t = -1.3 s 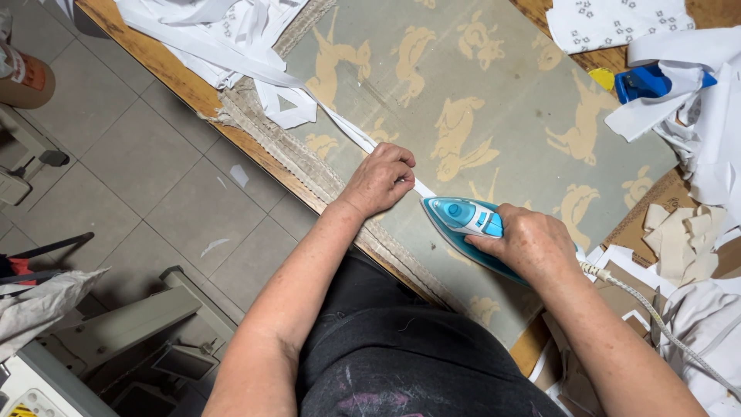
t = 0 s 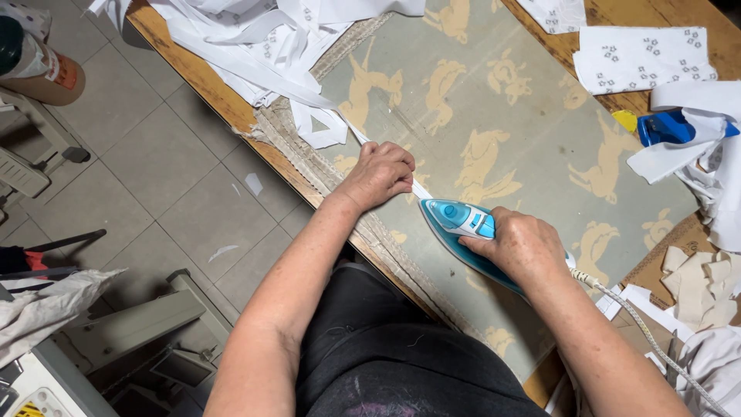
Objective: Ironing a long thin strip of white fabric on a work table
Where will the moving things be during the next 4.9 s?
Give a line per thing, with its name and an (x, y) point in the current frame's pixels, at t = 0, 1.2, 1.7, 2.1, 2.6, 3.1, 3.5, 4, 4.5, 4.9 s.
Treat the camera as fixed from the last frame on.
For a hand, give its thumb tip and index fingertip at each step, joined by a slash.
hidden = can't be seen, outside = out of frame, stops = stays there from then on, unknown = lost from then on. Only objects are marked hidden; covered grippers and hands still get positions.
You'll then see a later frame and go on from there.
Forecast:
blue and white steam iron: (477, 235) (463, 222) (456, 218) (462, 223) (463, 223) (467, 231) (465, 224) (459, 212) (454, 203) (447, 195)
long thin white fabric strip: (415, 186) (401, 172) (399, 169) (396, 168) (408, 176) (409, 179) (410, 179) (406, 173) (399, 164) (389, 157)
left hand: (413, 190)/(405, 183) (398, 170)/(390, 169) (394, 171)/(400, 162) (391, 163)/(386, 156) (400, 180)/(401, 171) (406, 178)/(398, 172) (406, 175)/(397, 172) (404, 176)/(398, 169) (400, 166)/(389, 159) (390, 160)/(380, 150)
right hand: (465, 243)/(493, 230) (451, 230)/(479, 216) (446, 226)/(474, 211) (453, 233)/(480, 216) (454, 230)/(480, 217) (461, 239)/(487, 223) (457, 230)/(485, 217) (447, 217)/(476, 207) (442, 209)/(471, 199) (436, 201)/(465, 192)

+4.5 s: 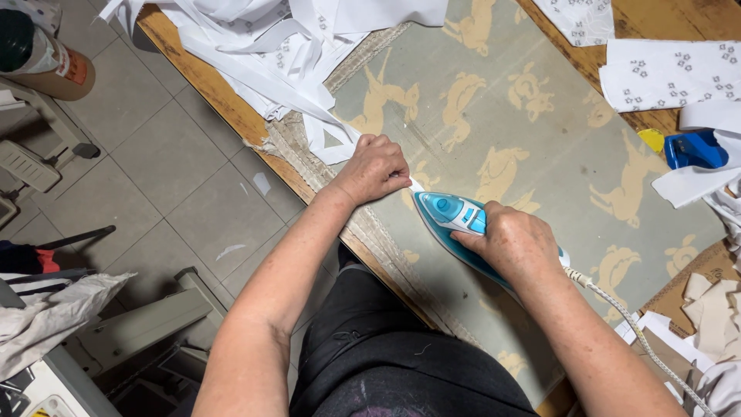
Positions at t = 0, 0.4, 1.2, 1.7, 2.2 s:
blue and white steam iron: (470, 229) (464, 221) (450, 209) (443, 201) (434, 194)
long thin white fabric strip: (413, 183) (403, 176) (392, 167) (388, 163) (381, 157)
left hand: (414, 185)/(403, 177) (404, 179)/(394, 168) (389, 171)/(381, 165) (387, 164)/(376, 159) (379, 156)/(371, 152)
right hand: (458, 236)/(488, 225) (452, 227)/(482, 217) (438, 213)/(468, 204) (430, 206)/(461, 198) (420, 199)/(452, 191)

